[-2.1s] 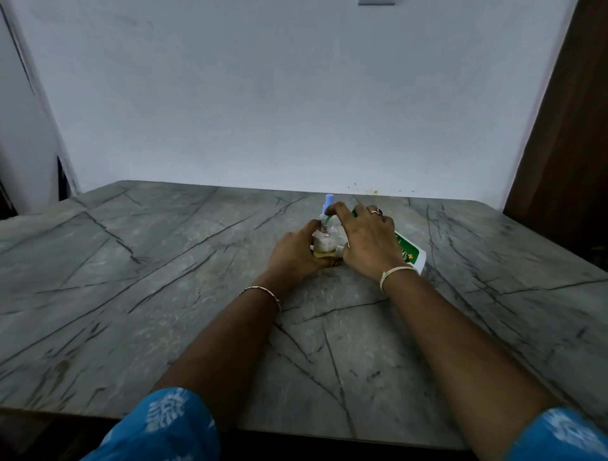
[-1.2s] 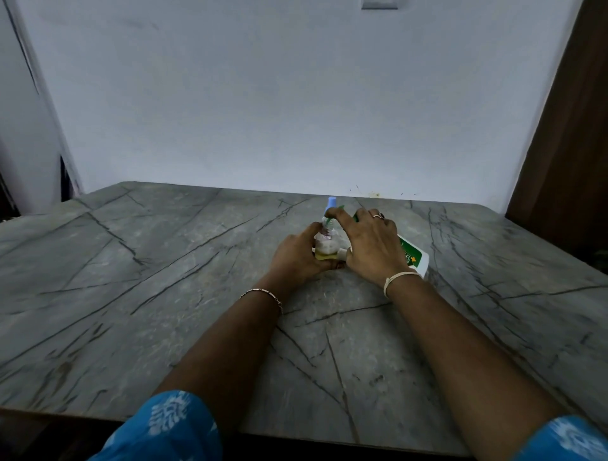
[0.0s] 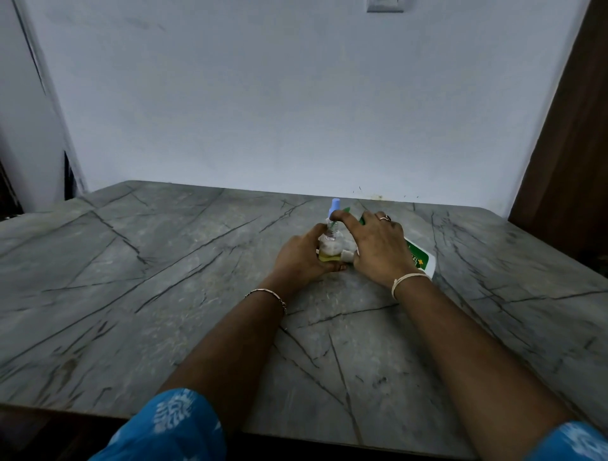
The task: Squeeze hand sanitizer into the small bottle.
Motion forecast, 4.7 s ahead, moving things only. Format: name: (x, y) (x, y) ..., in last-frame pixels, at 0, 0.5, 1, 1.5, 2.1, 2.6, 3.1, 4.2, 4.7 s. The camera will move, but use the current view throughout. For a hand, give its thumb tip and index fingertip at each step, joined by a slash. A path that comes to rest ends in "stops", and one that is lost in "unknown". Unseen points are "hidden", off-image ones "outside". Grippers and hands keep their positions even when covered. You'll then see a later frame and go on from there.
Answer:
right hand: (348, 251)/(337, 208) (343, 250)/(335, 206) (344, 252)/(341, 196) (354, 259)/(342, 201) (347, 256)/(337, 196) (349, 253)/(339, 207) stops

